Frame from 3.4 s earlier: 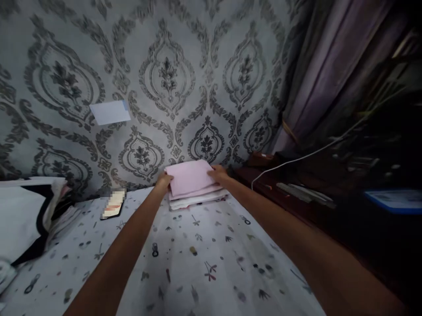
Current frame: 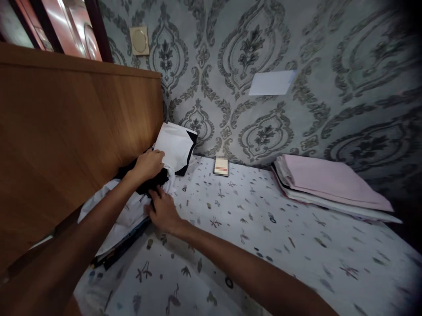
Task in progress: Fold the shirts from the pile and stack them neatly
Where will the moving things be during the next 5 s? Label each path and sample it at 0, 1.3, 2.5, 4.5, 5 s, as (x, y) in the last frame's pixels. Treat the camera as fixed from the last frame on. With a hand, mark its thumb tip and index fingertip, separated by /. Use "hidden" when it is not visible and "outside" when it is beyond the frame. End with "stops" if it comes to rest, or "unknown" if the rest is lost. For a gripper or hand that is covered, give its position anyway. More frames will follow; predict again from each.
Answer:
white T-shirt with small black logo: (166, 178) hidden outside (266, 231) (296, 207)
right hand: (146, 206)/(148, 191) (159, 192)/(159, 186) (309, 274)/(318, 291) outside outside

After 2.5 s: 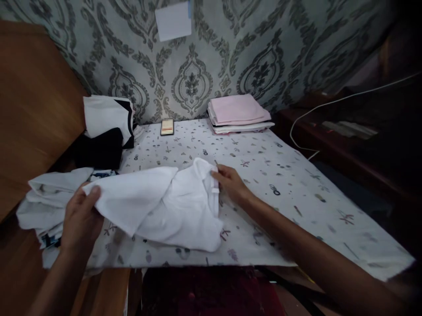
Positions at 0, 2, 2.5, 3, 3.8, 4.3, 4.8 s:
white T-shirt with small black logo: (168, 206) (183, 158) (188, 132) (197, 167) (199, 177) (200, 221) (191, 212)
right hand: (210, 170)/(217, 177) (260, 126)/(269, 128) (306, 117)/(296, 119) (274, 171)/(269, 173) (303, 174)/(300, 179) outside (296, 231)/(280, 225)

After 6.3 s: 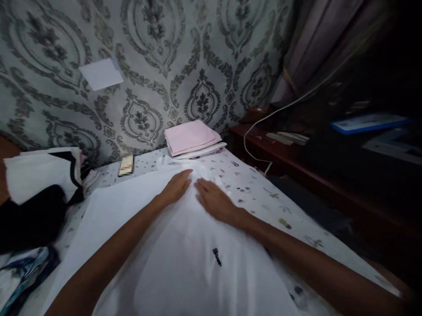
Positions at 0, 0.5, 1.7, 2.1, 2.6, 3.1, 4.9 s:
white T-shirt with small black logo: (168, 250) (167, 243) (166, 242) (167, 239) (167, 237) (169, 239) (177, 245)
left hand: (189, 180)/(192, 171) (114, 183)/(118, 180) (130, 204)/(131, 192) (90, 196)/(86, 199) (93, 192)/(85, 195) (84, 195)/(85, 191) outside
right hand: (199, 193)/(195, 185) (174, 167)/(171, 165) (179, 189)/(178, 180) (193, 177)/(193, 169) stops

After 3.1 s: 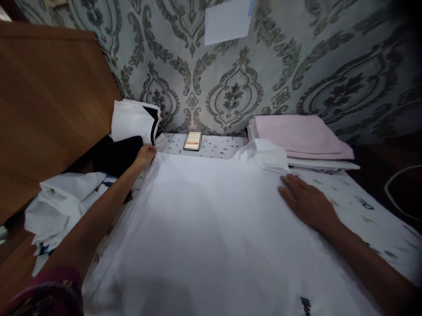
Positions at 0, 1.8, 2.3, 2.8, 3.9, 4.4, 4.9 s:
white T-shirt with small black logo: (214, 233) (229, 248) (227, 249) (222, 247) (209, 250) (209, 250) (212, 237)
left hand: (155, 154)/(156, 150) (97, 259)/(91, 268) (84, 292)/(89, 271) (65, 312)/(76, 282) (179, 179)/(180, 170) (176, 170)/(178, 162) (177, 170)/(178, 163)

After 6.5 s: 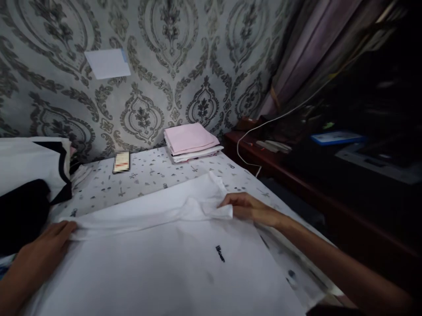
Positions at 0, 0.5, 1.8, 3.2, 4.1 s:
white T-shirt with small black logo: (171, 256) (160, 259) (172, 261) (158, 260) (159, 270)
right hand: (224, 206)/(223, 209) (211, 174)/(215, 179) (212, 174)/(212, 173) (221, 180)/(215, 178) (223, 178)/(216, 175)

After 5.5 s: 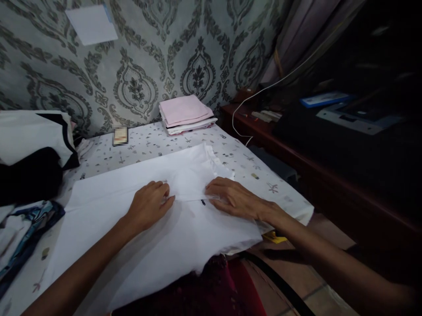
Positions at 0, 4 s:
white T-shirt with small black logo: (155, 215) (150, 197)
left hand: (170, 193)/(167, 197) (139, 197)/(140, 193)
right hand: (210, 197)/(205, 196) (235, 193)/(230, 185)

